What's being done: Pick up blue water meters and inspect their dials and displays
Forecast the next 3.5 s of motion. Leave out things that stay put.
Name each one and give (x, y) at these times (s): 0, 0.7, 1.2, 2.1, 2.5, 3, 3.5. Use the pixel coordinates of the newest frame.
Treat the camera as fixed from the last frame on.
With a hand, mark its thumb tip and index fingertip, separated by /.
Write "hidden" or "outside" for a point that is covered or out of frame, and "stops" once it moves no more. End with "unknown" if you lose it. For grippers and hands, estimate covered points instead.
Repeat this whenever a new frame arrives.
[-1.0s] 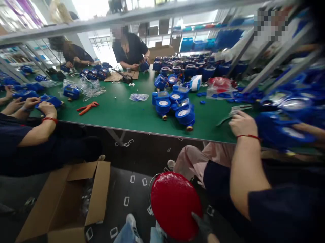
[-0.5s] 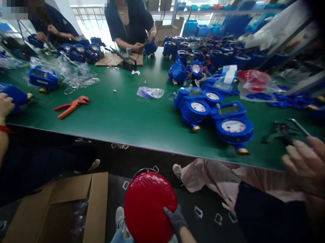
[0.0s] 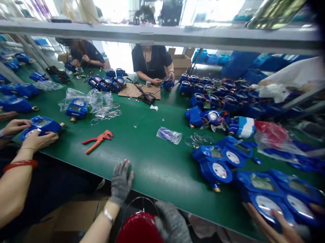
blue water meter: (214, 166) (214, 166) (214, 166) (194, 160) (171, 178) (148, 162) (146, 160)
blue water meter: (261, 199) (261, 199) (261, 199) (261, 199) (261, 199) (261, 199) (230, 168)
left hand: (131, 175)/(129, 165) (140, 160)/(140, 149) (141, 161)/(140, 153) (140, 168)/(141, 164) (145, 167)/(146, 156) (145, 157)/(142, 146) (160, 139)/(164, 142)

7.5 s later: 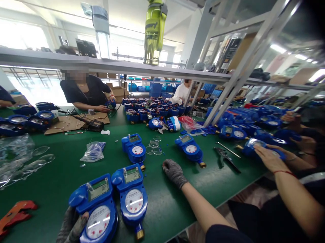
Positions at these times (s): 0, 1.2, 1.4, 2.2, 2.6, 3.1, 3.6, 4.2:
blue water meter: (96, 210) (94, 214) (97, 211) (98, 210) (97, 211) (97, 210) (96, 215) (91, 217)
left hand: (86, 205)/(77, 198) (78, 206)/(82, 195) (78, 205)/(81, 195) (85, 202)/(82, 193) (84, 201)/(82, 193) (82, 208)/(80, 198) (76, 207)/(80, 196) (71, 209)/(77, 193)
right hand: (164, 166)/(164, 166) (109, 200)/(111, 201) (105, 210)/(110, 207) (167, 154)/(166, 152) (165, 155)/(166, 155) (164, 158)/(163, 159) (162, 159)/(164, 158) (115, 189)/(115, 186)

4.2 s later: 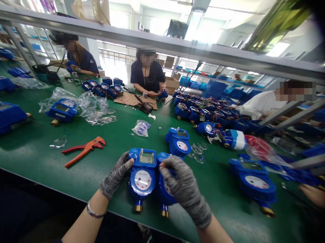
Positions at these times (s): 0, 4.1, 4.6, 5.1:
blue water meter: (142, 174) hidden hidden (126, 165)
right hand: (166, 167)/(165, 165) (200, 179)/(199, 178) stops

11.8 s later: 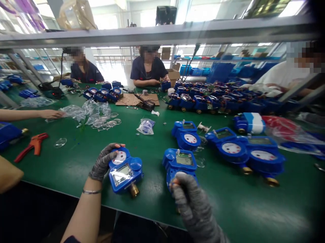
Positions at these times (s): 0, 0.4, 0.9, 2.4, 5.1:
blue water meter: (123, 169) (123, 170) (122, 170) (121, 170) (79, 137)
blue water meter: (181, 169) (181, 169) (181, 169) (181, 169) (150, 168)
left hand: (117, 153)/(118, 148) (117, 153)/(118, 149) (117, 153)/(119, 148) (121, 153)/(124, 147) (136, 161)/(127, 150)
right hand: (179, 184)/(179, 175) (155, 184)/(154, 181) (148, 186)/(147, 183) (143, 189)/(139, 184) (168, 167)/(172, 152)

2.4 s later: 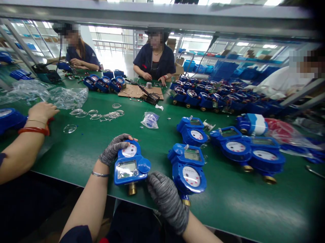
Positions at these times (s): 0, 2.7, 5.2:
blue water meter: (130, 163) (86, 126) hidden
blue water meter: (188, 169) (157, 162) (154, 162)
left hand: (129, 145)/(131, 140) (145, 154)/(133, 143) (160, 159)/(139, 145)
right hand: (151, 182)/(146, 177) (178, 162)/(180, 147) (212, 154)/(207, 148)

